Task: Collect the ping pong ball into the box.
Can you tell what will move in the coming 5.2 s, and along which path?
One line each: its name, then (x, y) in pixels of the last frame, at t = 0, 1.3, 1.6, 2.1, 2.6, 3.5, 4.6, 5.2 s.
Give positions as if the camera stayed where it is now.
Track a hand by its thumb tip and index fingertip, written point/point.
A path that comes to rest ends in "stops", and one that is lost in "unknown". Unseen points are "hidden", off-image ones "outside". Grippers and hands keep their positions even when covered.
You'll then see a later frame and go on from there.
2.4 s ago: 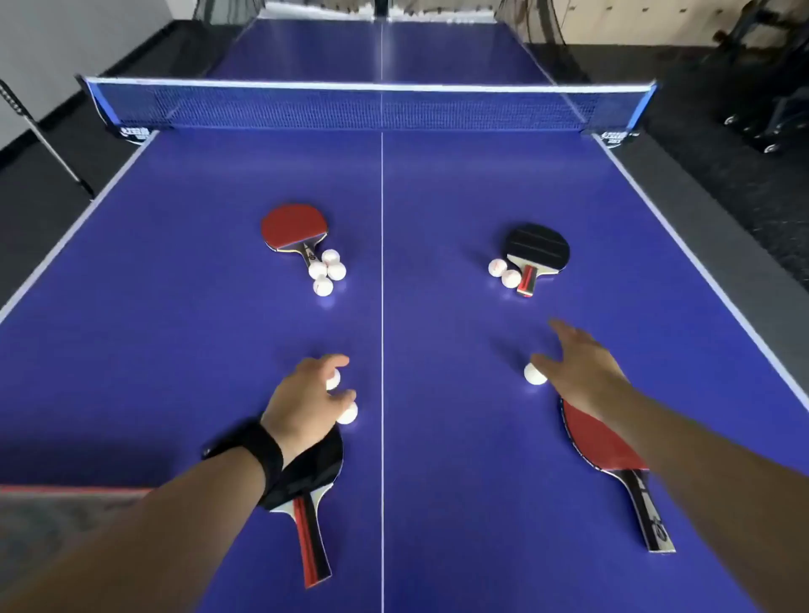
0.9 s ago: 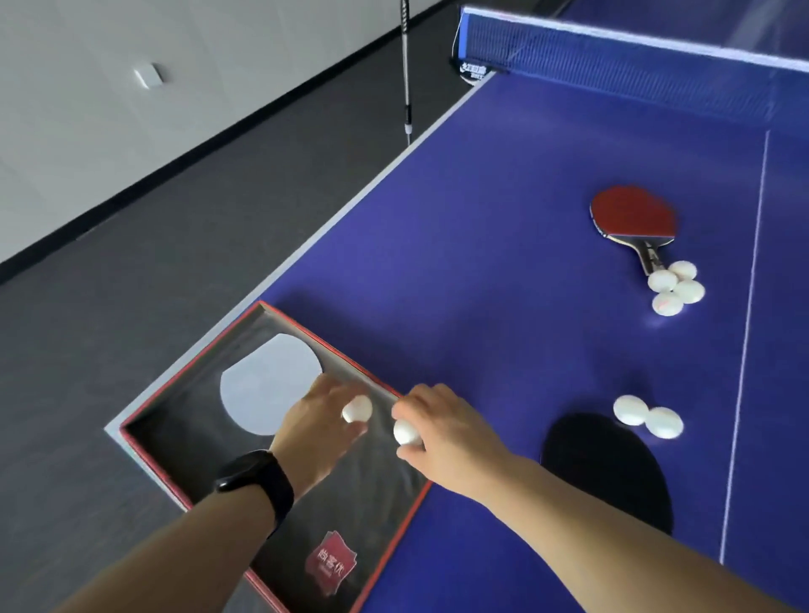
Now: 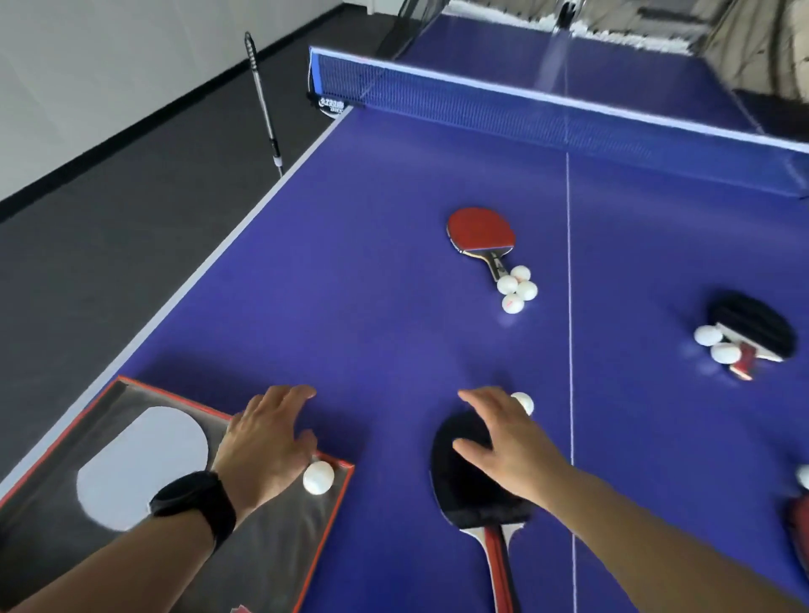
white ping pong ball: (521, 404) (540, 361) (382, 343) (181, 476) (248, 529) (224, 611) stops
white ping pong ball: (804, 476) (752, 422) (565, 352) (276, 441) hidden hidden hidden hidden
left hand: (310, 428)/(311, 388) (528, 372)/(516, 351) (378, 354)/(366, 322) (205, 476)/(191, 455) (300, 528)/(278, 521) (277, 559)/(258, 545) (378, 432)/(346, 411) (539, 321)/(522, 272)
right hand: (457, 439)/(461, 390) (737, 425)/(725, 404) (554, 357)/(545, 338) (277, 451)/(264, 428) (298, 486)/(292, 475) (280, 503)/(317, 477) (526, 374)/(537, 340) (539, 312)/(527, 265)

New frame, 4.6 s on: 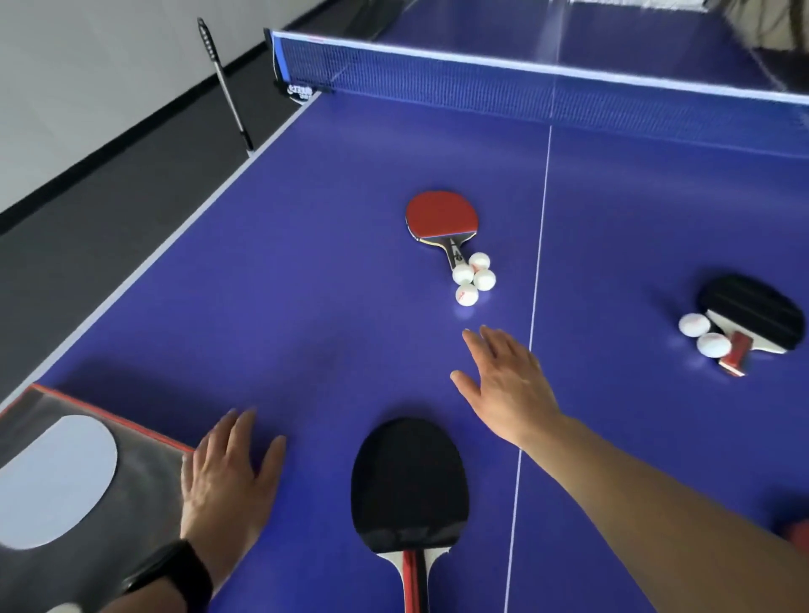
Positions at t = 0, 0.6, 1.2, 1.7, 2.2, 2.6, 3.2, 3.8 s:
white ping pong ball: (463, 274) (463, 274) (462, 276) (366, 296) (92, 484) (139, 517) (157, 520) (157, 520)
white ping pong ball: (466, 294) (466, 294) (466, 293) (364, 315) (82, 517) (76, 570) (134, 558) hidden
white ping pong ball: (484, 279) (484, 279) (479, 276) (419, 295) (132, 460) (176, 521) (175, 539) hidden
left hand: (280, 443)/(252, 419) (489, 313)/(471, 259) (469, 300)/(475, 275) (364, 319)/(377, 299) (64, 535)/(89, 492) (92, 586)/(121, 545) (147, 551)/(139, 490) (279, 465)/(281, 429)
right hand: (456, 375)/(473, 335) (494, 302)/(480, 251) (482, 286)/(479, 268) (419, 304)/(411, 280) (144, 468)/(109, 451) (214, 506)/(155, 520) (168, 533)/(152, 467) (361, 431)/(372, 369)

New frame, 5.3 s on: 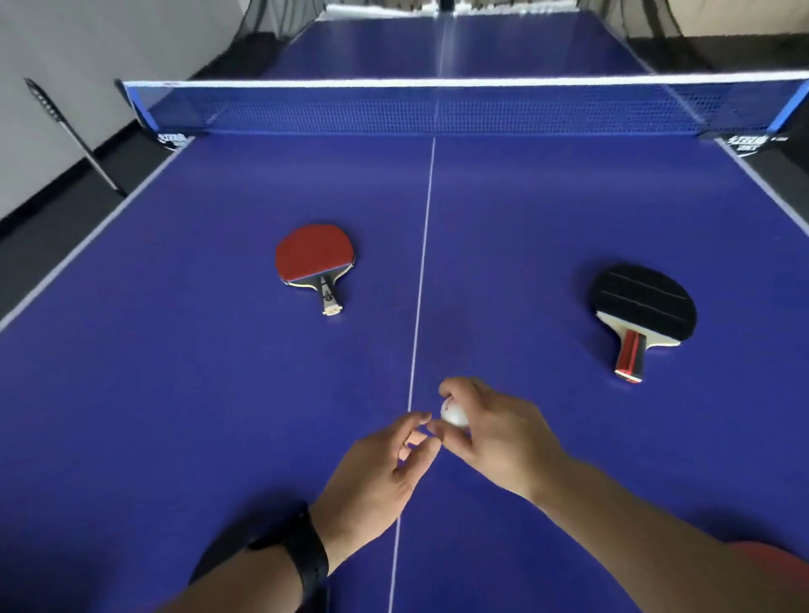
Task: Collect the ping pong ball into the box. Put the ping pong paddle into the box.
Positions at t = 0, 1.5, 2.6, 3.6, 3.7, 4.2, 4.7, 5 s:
white ping pong ball: (455, 412) outside hidden hidden hidden hidden hidden hidden
plain black paddle with long red-striped handle: (247, 556) (247, 556) (225, 534) outside outside outside hidden hidden
left hand: (437, 436)/(437, 414) outside outside outside outside outside (94, 380)/(99, 364) (253, 316)/(254, 315)
right hand: (434, 420)/(450, 398) outside (204, 454)/(233, 437) outside outside outside (231, 325)/(241, 303) (314, 315)/(313, 305)

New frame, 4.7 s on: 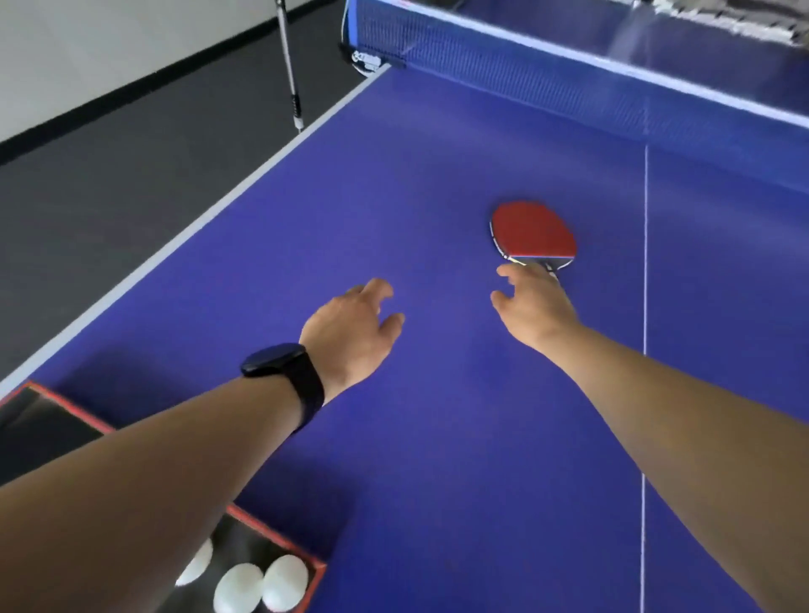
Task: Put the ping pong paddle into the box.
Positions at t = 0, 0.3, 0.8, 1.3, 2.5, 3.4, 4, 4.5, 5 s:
red paddle with dark patterned handle: (532, 238) (521, 241) (499, 272) (388, 301) (62, 491) hidden hidden outside outside
black paddle with pale lines and short handle: hidden outside outside outside outside outside (758, 381) (502, 315) (56, 456)
left hand: (398, 309)/(388, 291) (517, 289)/(502, 285) (530, 321)/(509, 323) (317, 327)/(305, 325) outside (768, 407)/(742, 374) outside (548, 394)/(511, 352) outside
right hand: (498, 291)/(502, 270) (552, 305)/(545, 292) (579, 293)/(564, 278) (452, 279)/(445, 283) (105, 425)/(110, 409) outside outside (613, 348)/(608, 366) (92, 428)/(94, 385)

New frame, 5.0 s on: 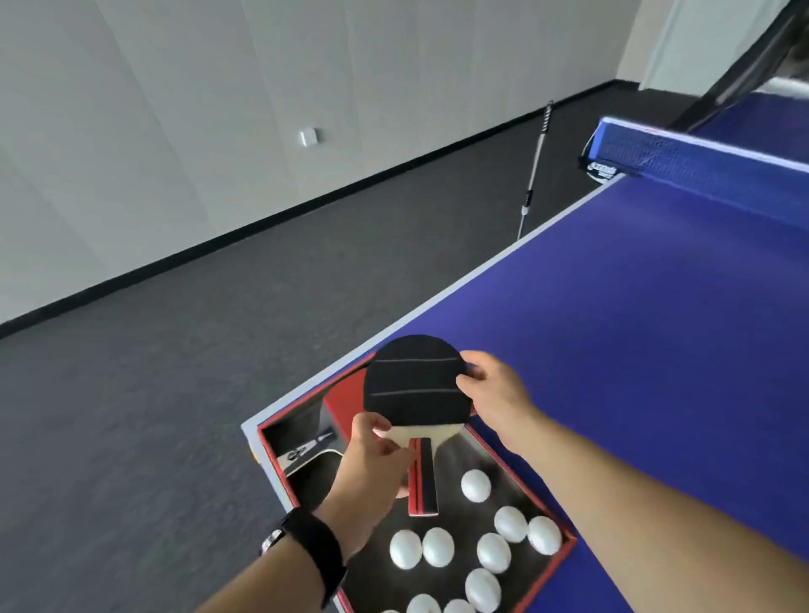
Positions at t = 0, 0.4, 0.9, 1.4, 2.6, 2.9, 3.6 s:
black paddle with pale lines and short handle: (418, 388) (367, 401) (380, 412) stops
red paddle with long black and white handle: outside outside outside outside outside (631, 478) (363, 393)
left hand: (411, 455)/(396, 429) (384, 458)/(365, 432) (456, 414)/(449, 393) outside outside (588, 451)/(604, 438) (329, 380)/(332, 360)
right hand: (458, 376)/(455, 354) (408, 381)/(410, 365) (480, 392)/(484, 370) outside outside (738, 520)/(738, 483) (397, 396)/(410, 390)

